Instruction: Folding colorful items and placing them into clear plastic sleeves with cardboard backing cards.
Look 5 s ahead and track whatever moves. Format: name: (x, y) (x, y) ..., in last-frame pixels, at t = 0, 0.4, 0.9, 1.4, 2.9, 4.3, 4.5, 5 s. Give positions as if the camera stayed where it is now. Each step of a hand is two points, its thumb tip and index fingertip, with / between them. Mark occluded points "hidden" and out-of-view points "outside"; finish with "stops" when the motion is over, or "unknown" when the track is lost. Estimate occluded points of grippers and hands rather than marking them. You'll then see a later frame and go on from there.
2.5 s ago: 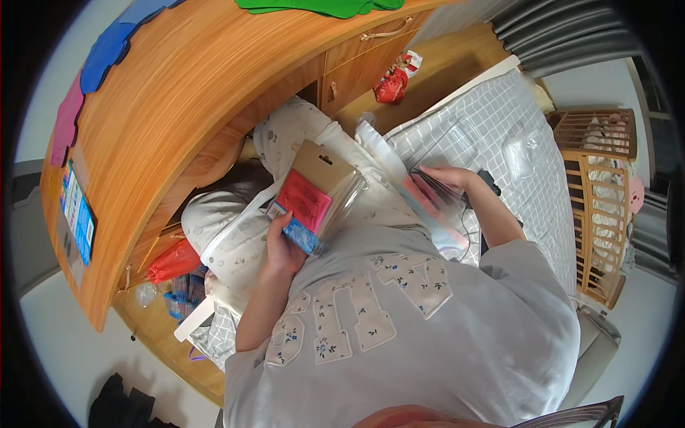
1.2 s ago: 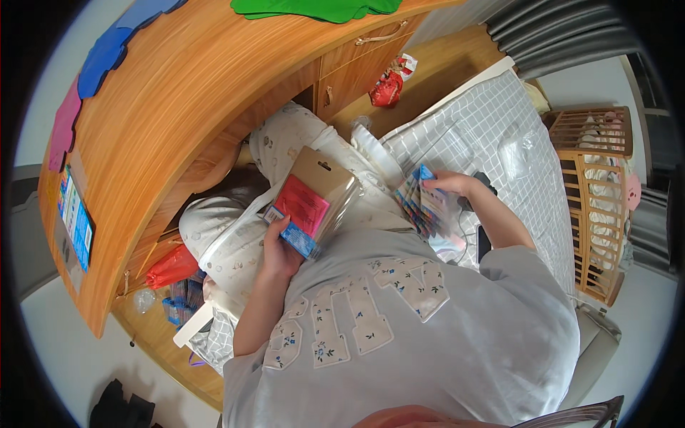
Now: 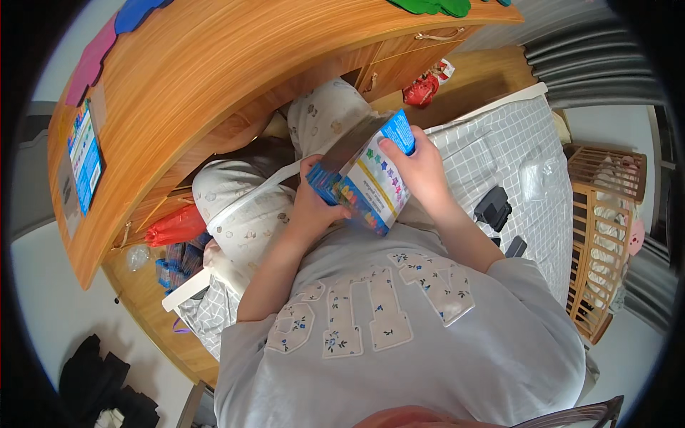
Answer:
stack of packaged colorful items: (340, 166) (358, 176) (370, 172) (378, 174) (180, 47) (185, 43) (171, 65) (262, 252)
left hand: (359, 218)/(327, 158) (359, 218)/(305, 166) (368, 211)/(307, 159) (378, 226)/(319, 156) (183, 107)/(101, 78) (200, 106)/(150, 58) (191, 141)/(121, 87) (242, 274)/(239, 263)
right hand: (382, 143)/(395, 140) (392, 154)/(398, 145) (408, 189)/(408, 124) (411, 203)/(398, 136) (244, 74)/(205, 8) (230, 70)/outside (221, 97)/(201, 15) (284, 240)/(256, 221)

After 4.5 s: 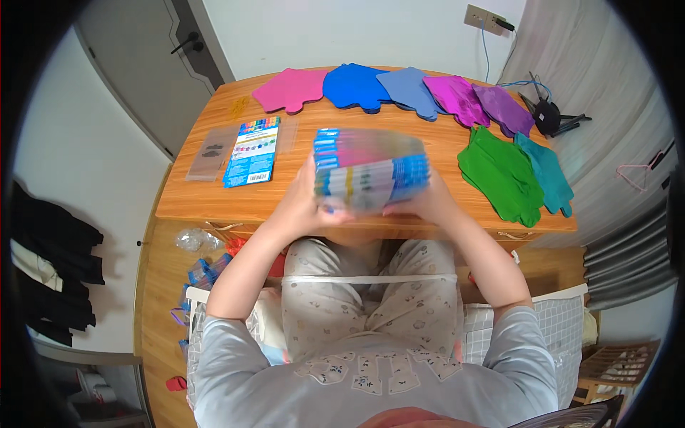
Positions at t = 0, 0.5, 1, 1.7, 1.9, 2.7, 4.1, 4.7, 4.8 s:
stack of packaged colorful items: (369, 171) (317, 320) (315, 324) (323, 327) (320, 331) (299, 315) (315, 322) stops
left hand: (352, 223)/(334, 153) (291, 323)/(293, 314) (307, 376)/(263, 311) (329, 349)/(319, 309) (324, 343)/(320, 313) (306, 325)/(302, 303) (316, 340)/(303, 302) (320, 340)/(305, 308) (317, 341)/(309, 312)
right hand: (383, 214)/(398, 154) (338, 323)/(329, 297) (335, 332)/(328, 306) (364, 327)/(339, 299) (325, 278)/(313, 266) (246, 112)/(248, 112) (371, 342)/(351, 337) (331, 345)/(311, 305) (327, 344)/(312, 309)

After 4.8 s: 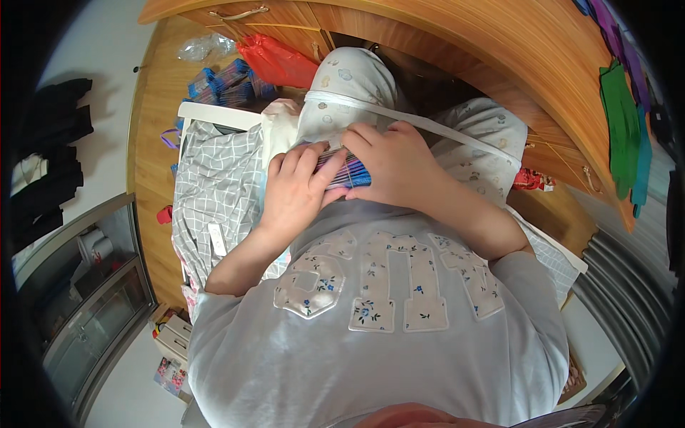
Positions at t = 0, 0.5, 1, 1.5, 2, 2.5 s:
left hand: (343, 193)/(344, 150) (326, 186)/(323, 152) (316, 188)/(305, 154) (309, 185)/(294, 152) (313, 190)/(290, 156) (348, 203)/(325, 148)
right hand: (356, 201)/(348, 146) (370, 198)/(368, 128) (360, 202)/(360, 129) (355, 208)/(359, 135) (372, 197)/(364, 132) (352, 200)/(354, 125)

